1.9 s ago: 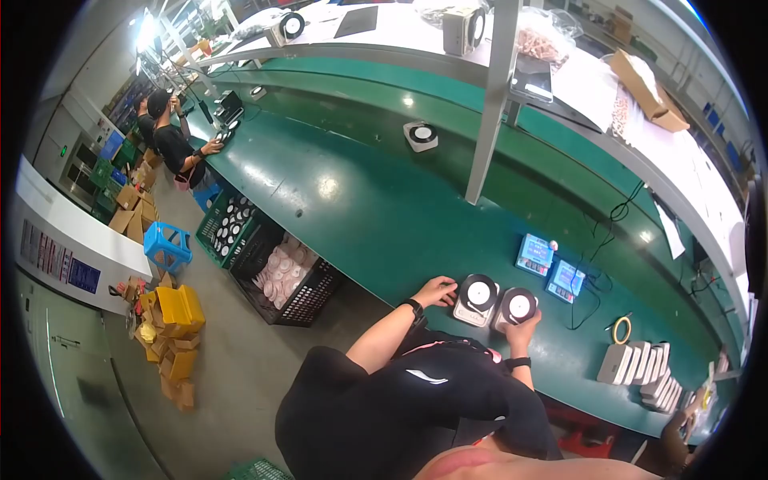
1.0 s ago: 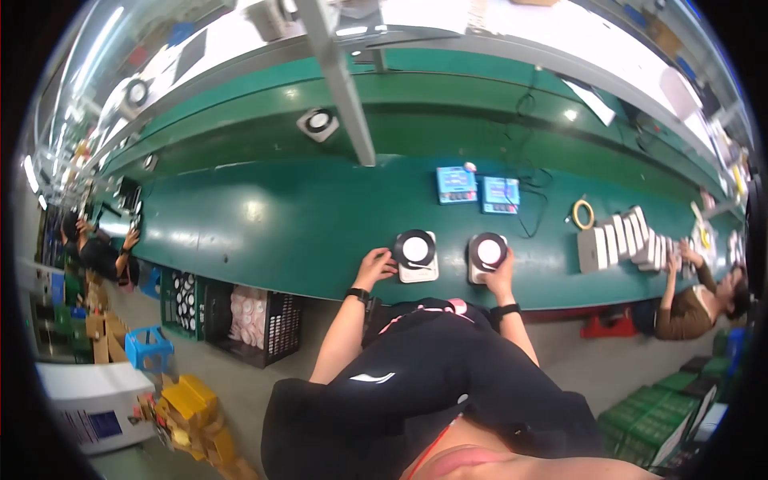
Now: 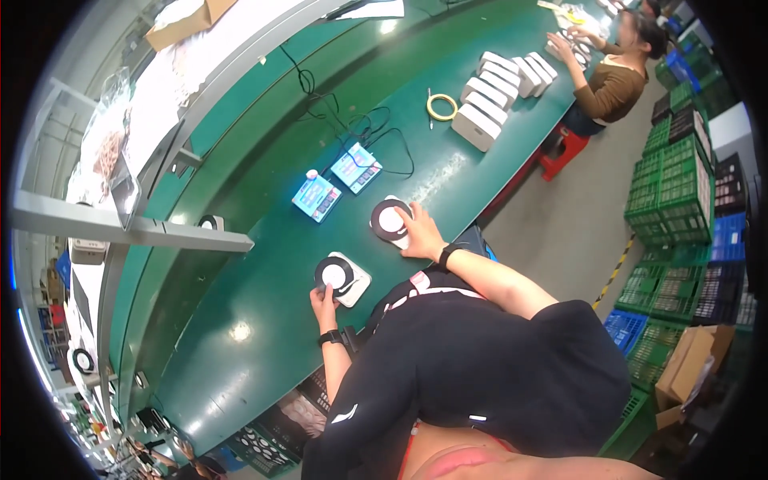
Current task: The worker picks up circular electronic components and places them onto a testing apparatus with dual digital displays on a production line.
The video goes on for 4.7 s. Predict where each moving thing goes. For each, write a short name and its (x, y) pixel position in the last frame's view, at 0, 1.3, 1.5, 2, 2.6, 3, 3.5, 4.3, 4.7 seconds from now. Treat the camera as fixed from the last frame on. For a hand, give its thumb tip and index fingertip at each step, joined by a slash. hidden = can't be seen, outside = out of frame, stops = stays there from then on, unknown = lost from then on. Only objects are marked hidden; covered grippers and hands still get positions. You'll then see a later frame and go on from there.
white turntable-style speaker with black disc: (391, 222) (479, 137) (480, 133) (468, 124) stops
white turntable-style speaker with black disc: (342, 278) (376, 244) (376, 244) (376, 244) (369, 243) (381, 239) (388, 233) (391, 212) (391, 211)
white turntable-style speaker with black disc: (211, 223) (231, 243) (236, 236) (275, 268) (339, 278) (343, 270) (354, 254) stops
left hand: (327, 285)/(324, 285) (238, 215)/(236, 196) (241, 213)/(239, 188) (283, 243)/(252, 225) (330, 269)/(312, 272) (346, 293)/(340, 292) (362, 276)/(356, 278) stops
right hand: (407, 248)/(402, 206) (500, 138)/(494, 138) (502, 133)/(497, 131) (443, 167)/(462, 155) (379, 267)/(373, 218) (398, 251)/(387, 211) (403, 250)/(399, 213) (401, 240)/(400, 194) (400, 237)/(407, 190)

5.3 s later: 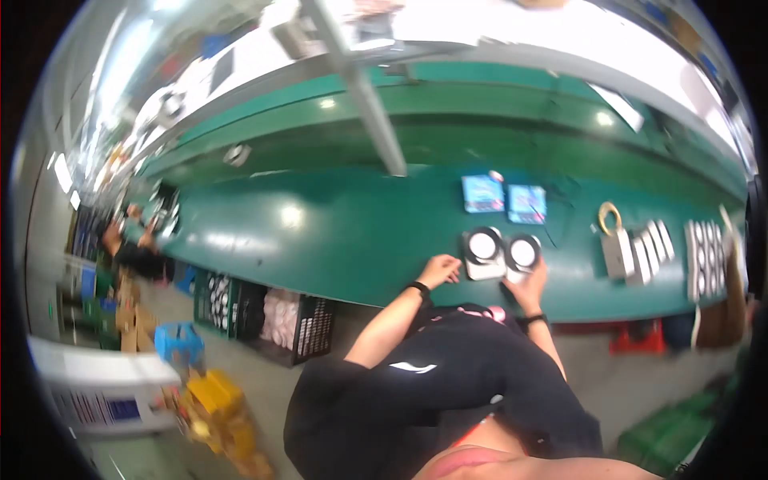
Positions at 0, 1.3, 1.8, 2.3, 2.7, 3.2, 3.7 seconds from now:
left hand: (459, 263)/(459, 265) (446, 267)/(447, 265) (442, 262)/(443, 261) (453, 264)/(455, 262) stops
right hand: (507, 277)/(537, 253) (526, 279)/(534, 262) (521, 273)/(533, 258) (531, 274)/(540, 260) (531, 272)/(542, 257) (518, 271)/(544, 249) (518, 271)/(544, 250)

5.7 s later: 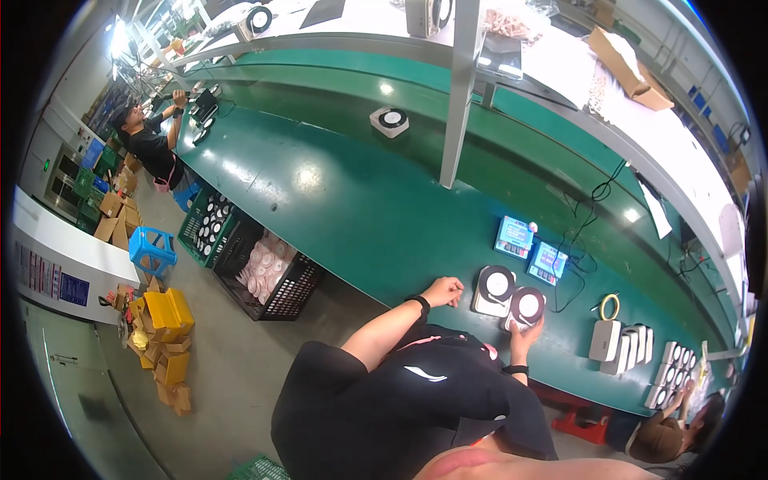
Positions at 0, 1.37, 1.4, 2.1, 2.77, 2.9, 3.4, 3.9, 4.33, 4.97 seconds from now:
white turntable-style speaker with black disc: (526, 310) (563, 339) (566, 340) (591, 357) (598, 337) (602, 337) (616, 347) stops
white turntable-style speaker with black disc: (493, 290) (493, 290) (493, 290) (493, 290) (493, 290) (493, 290) (493, 290) (519, 296) stops
white turntable-style speaker with black disc: (389, 121) (389, 121) (389, 121) (434, 147) (383, 207) (389, 239) (458, 287) (483, 291) stops
right hand: (511, 323)/(543, 315) (551, 351)/(572, 341) (556, 352)/(575, 343) (599, 374)/(597, 364) (591, 339)/(597, 354) (597, 341)/(603, 355) (581, 336)/(595, 344) (516, 313)/(528, 301) (513, 313)/(528, 303) (509, 313)/(527, 303)

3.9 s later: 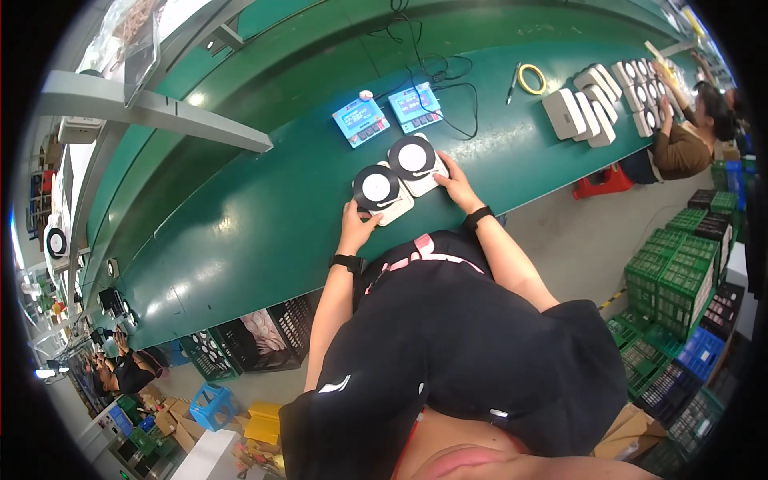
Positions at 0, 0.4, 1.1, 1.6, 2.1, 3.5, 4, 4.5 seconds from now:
left hand: (381, 215)/(363, 197) (380, 214)/(360, 194) (380, 214)/(361, 194) (348, 208)/(346, 199) stops
right hand: (433, 174)/(434, 152) (431, 175)/(436, 152) (428, 178)/(436, 153) (417, 184)/(436, 148) unknown

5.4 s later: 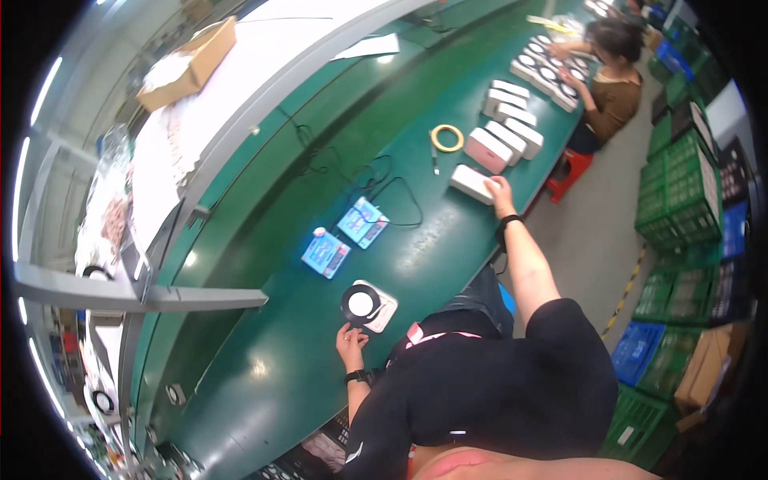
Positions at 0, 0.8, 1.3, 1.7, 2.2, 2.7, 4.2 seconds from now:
white turntable-style speaker with black disc: (473, 184) (478, 162) (476, 168) stops
white turntable-style speaker with black disc: (367, 307) (368, 307) (384, 280) stops
left hand: (355, 329)/(349, 323) (371, 303)/(362, 308) (362, 309)/(360, 305) (338, 350)/(339, 343) stops
right hand: (485, 181)/(488, 178) (490, 157)/(507, 160) (397, 285)/(386, 252) (399, 285)/(388, 253) stops

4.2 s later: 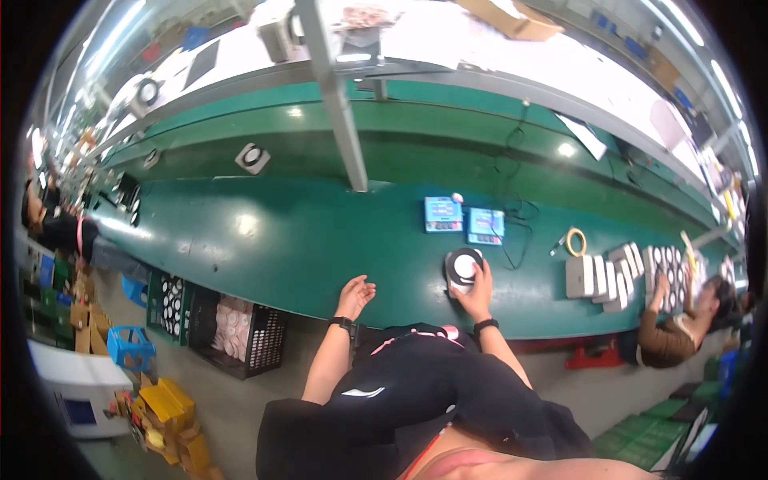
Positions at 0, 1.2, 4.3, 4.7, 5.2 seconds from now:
right hand: (455, 287)/(476, 264) (471, 288)/(482, 270) unknown

